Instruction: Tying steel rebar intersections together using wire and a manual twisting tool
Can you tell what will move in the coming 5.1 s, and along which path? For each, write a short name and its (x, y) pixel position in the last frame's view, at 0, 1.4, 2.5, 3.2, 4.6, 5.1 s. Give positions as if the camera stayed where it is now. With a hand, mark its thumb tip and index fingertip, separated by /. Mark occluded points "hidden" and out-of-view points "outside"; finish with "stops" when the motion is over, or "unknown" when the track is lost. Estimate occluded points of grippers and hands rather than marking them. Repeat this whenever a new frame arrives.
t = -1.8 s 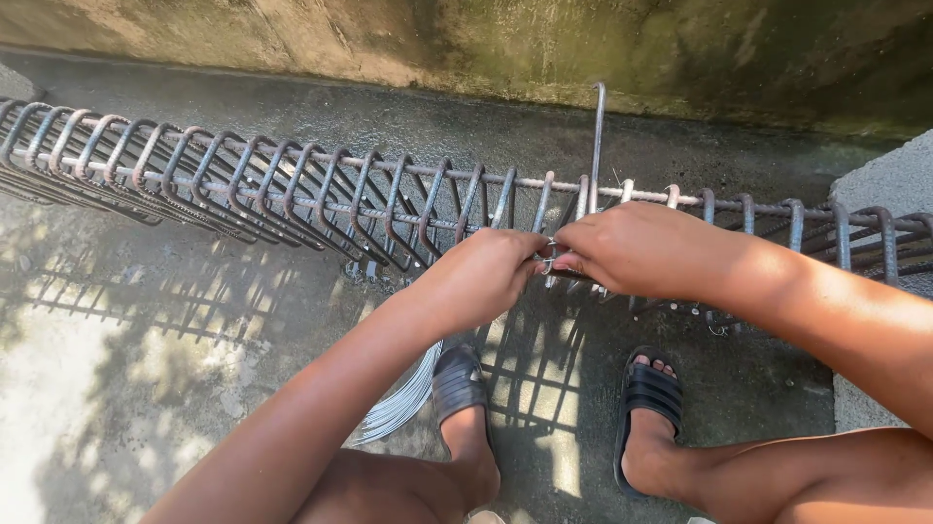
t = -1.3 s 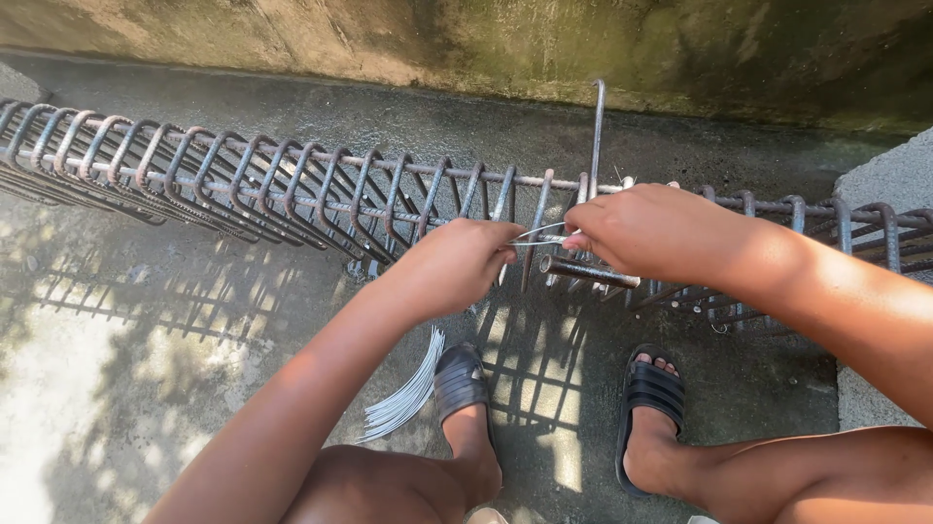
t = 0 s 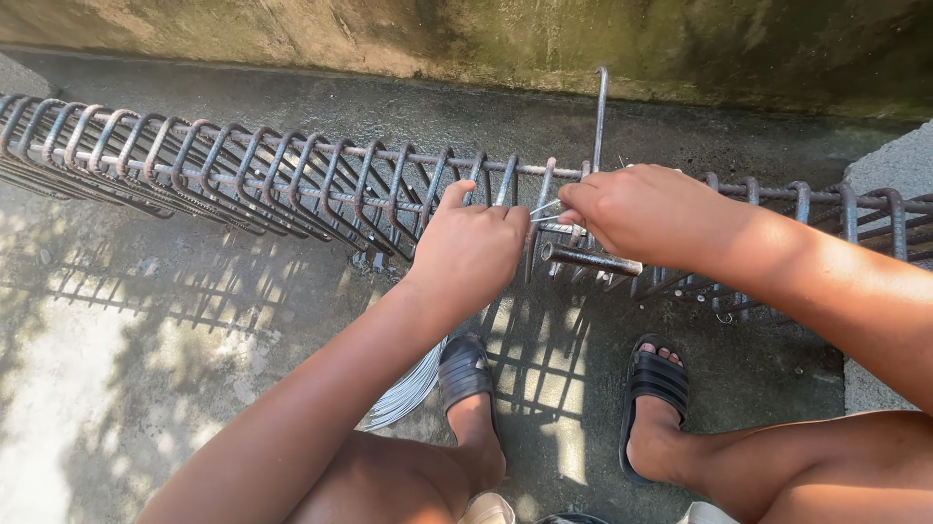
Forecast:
folded piece of tie wire: (544, 213) (536, 200) (524, 176) (523, 160) (534, 176) (560, 185)
left hand: (517, 225)/(509, 224) (517, 213)/(520, 198) (498, 192)/(497, 185) (501, 161)/(520, 162) (519, 174)/(540, 169) (500, 198)/(524, 184)
right hand: (569, 213)/(586, 208) (558, 198)/(549, 208) (550, 173)/(568, 194) (552, 159)/(548, 191) (539, 192)/(545, 240) (566, 199)/(570, 224)

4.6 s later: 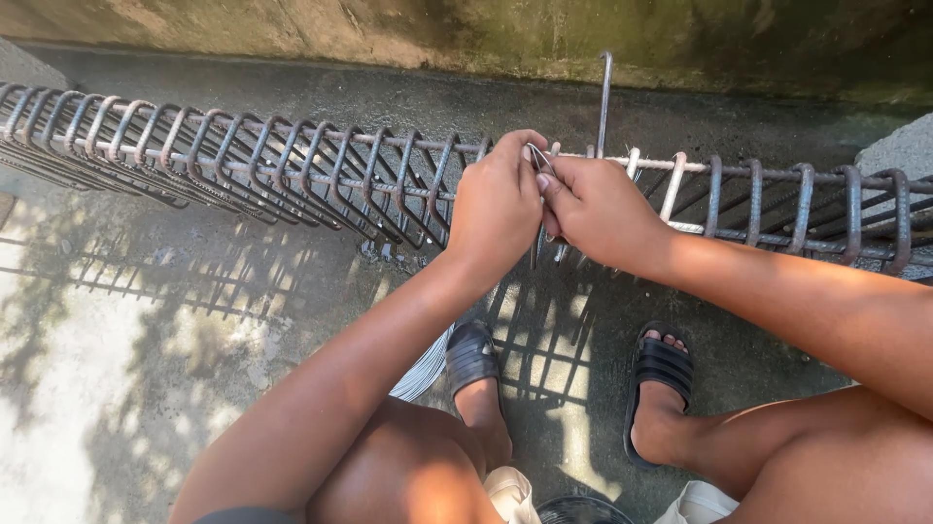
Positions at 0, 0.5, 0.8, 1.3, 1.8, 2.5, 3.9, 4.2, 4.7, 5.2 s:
folded piece of tie wire: (539, 159) (565, 167) (549, 179) (487, 170) (473, 199) (551, 242) (554, 231) (555, 229) (540, 228) hidden
steel hook twisting tool with pipe handle: (601, 146) (601, 146) (601, 146) (601, 146) (547, 184) (693, 137) (668, 132) (666, 125) (668, 137) (717, 140)
left hand: (524, 157)/(545, 152) (504, 180)/(528, 164) (537, 202)/(549, 189) (466, 177)/(472, 167) (458, 192)/(466, 176) (537, 248)/(536, 249) (550, 242)/(541, 252) (545, 232)/(544, 235) (527, 234)/(522, 243) (501, 207)/(507, 194)
right hand: (544, 175)/(550, 224) (571, 182)/(575, 207) (571, 189)/(572, 213) (598, 278)/(582, 206) (616, 189)/(623, 177) (775, 159)/(776, 136) (725, 181)/(733, 155) (717, 185)/(720, 159) (743, 212)/(728, 177) (781, 233)/(768, 201)

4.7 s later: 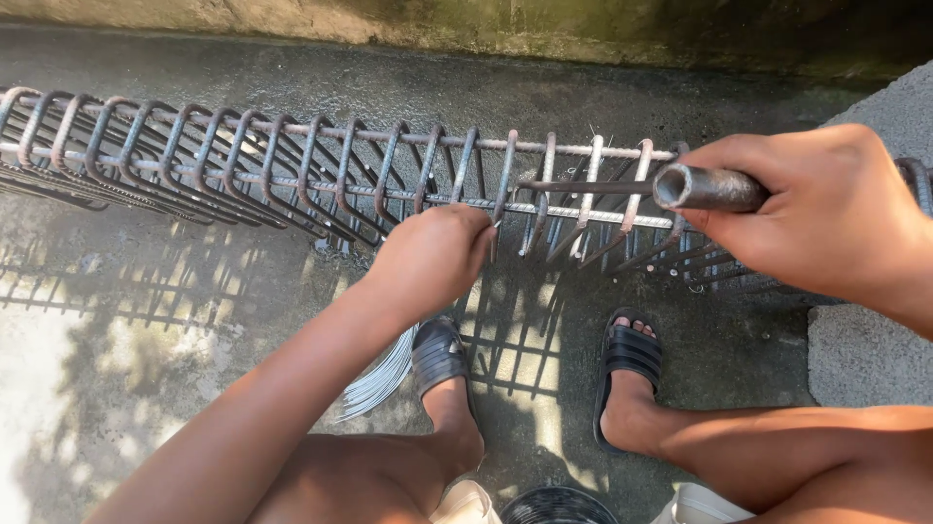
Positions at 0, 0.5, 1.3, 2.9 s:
steel hook twisting tool with pipe handle: (624, 188) (668, 194) (721, 202) (646, 268)
left hand: (482, 234)/(477, 242) (452, 205)/(458, 191) (473, 191)/(473, 183) (467, 194)/(478, 184)
right hand: (703, 207)/(688, 171) (742, 229)/(728, 196) (785, 240)/(797, 201) (727, 391)/(721, 309)

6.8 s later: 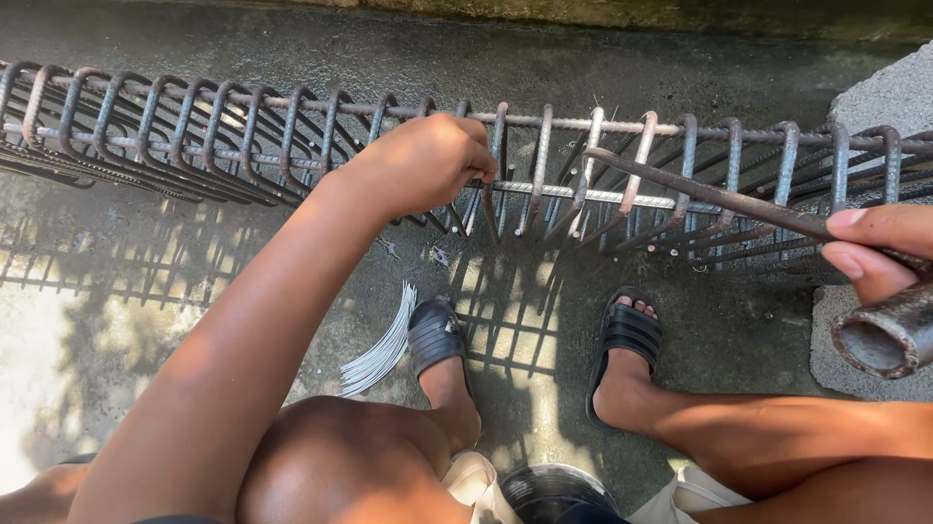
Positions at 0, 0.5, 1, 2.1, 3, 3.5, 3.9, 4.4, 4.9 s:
folded piece of tie wire: (488, 186) (495, 194) (504, 188) (490, 189) (485, 184) (481, 180) (475, 181) (474, 174) (476, 173)
steel hook twisting tool with pipe handle: hidden hidden (745, 253) (602, 317) (605, 304) (605, 289) (586, 291) (587, 278) (582, 285)
left hand: (474, 169)/(482, 177) (480, 176)/(489, 180) (479, 153)/(492, 165) (480, 147)/(488, 149) (470, 144)/(478, 152) (460, 149)/(474, 154) (453, 165)/(462, 161) (454, 182)/(466, 171) (459, 180)/(472, 167)

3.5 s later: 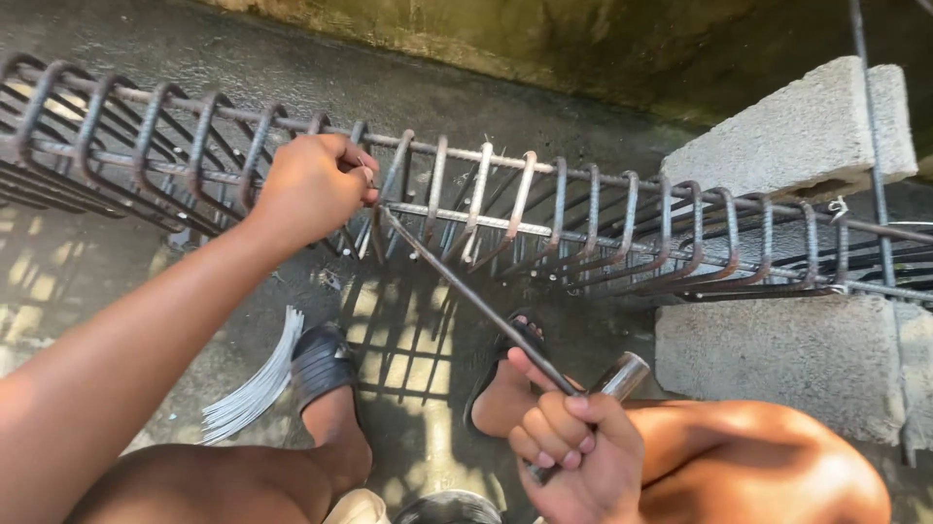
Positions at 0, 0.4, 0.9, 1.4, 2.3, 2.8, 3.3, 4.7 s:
steel hook twisting tool with pipe handle: (488, 310) (472, 312) (473, 301) (469, 306) (452, 317) (430, 322) (399, 331) (471, 301)
left hand: (355, 175)/(368, 181) (347, 189)/(356, 186) (347, 206)/(360, 196) (352, 204)/(366, 193) (356, 227)/(374, 193) (356, 233)/(380, 193) (357, 235)/(375, 197) (400, 230)/(407, 240)
right hand: (573, 405)/(518, 360) (559, 403)/(503, 362) (563, 387)/(502, 349) (545, 392)/(492, 347) (489, 401)/(448, 345) (433, 431)/(424, 350) (386, 440)/(397, 366) (514, 385)/(499, 334)

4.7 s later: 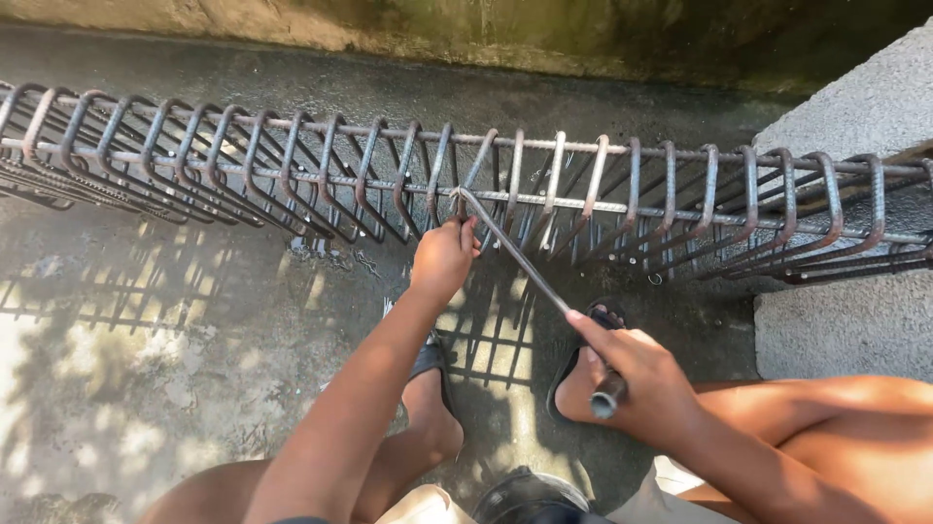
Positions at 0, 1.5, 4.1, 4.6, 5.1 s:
steel hook twisting tool with pipe handle: (542, 285) (599, 161) hidden (368, 202) (422, 269)
left hand: (469, 224)/(475, 233) (448, 206)/(477, 200) (500, 233)/(453, 201) (502, 251)/(476, 222) (468, 334)/(457, 314)
right hand: (591, 367)/(573, 316) (672, 176)/(664, 150) (183, 41)/(222, 87) (211, 262)/(217, 266) (381, 392)/(351, 381)

